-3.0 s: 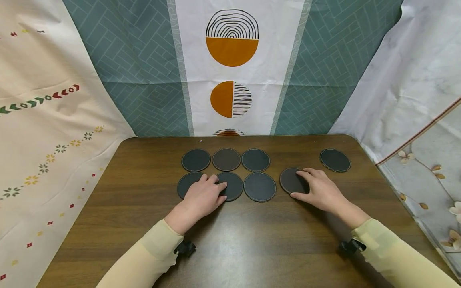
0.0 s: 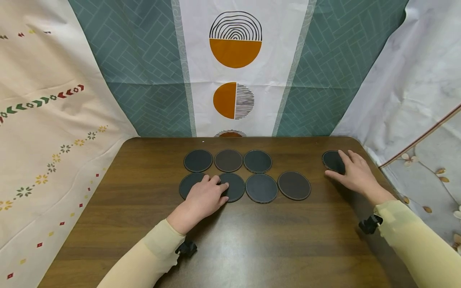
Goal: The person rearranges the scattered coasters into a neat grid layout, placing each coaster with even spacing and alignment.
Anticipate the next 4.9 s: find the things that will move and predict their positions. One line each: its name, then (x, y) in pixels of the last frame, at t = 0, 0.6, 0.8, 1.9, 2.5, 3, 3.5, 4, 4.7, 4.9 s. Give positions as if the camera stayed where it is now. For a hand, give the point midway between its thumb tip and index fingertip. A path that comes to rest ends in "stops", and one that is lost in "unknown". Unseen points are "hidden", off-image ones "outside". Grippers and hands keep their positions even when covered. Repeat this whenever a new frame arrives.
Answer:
black round coaster: (336, 162) (337, 162) (336, 162) (336, 162) (325, 161) (316, 159) (302, 160) (295, 159) (287, 159) (287, 158)

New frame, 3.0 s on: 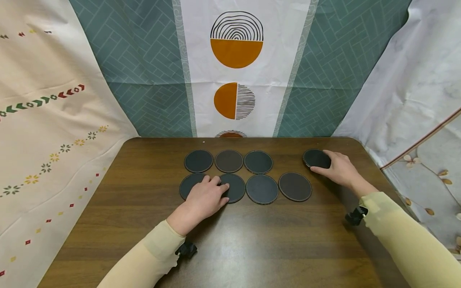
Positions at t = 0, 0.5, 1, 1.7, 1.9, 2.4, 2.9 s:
black round coaster: (318, 160) (303, 160) (297, 160) (288, 160) (288, 159) (287, 160) hidden
right hand: (316, 159) (303, 160) unknown

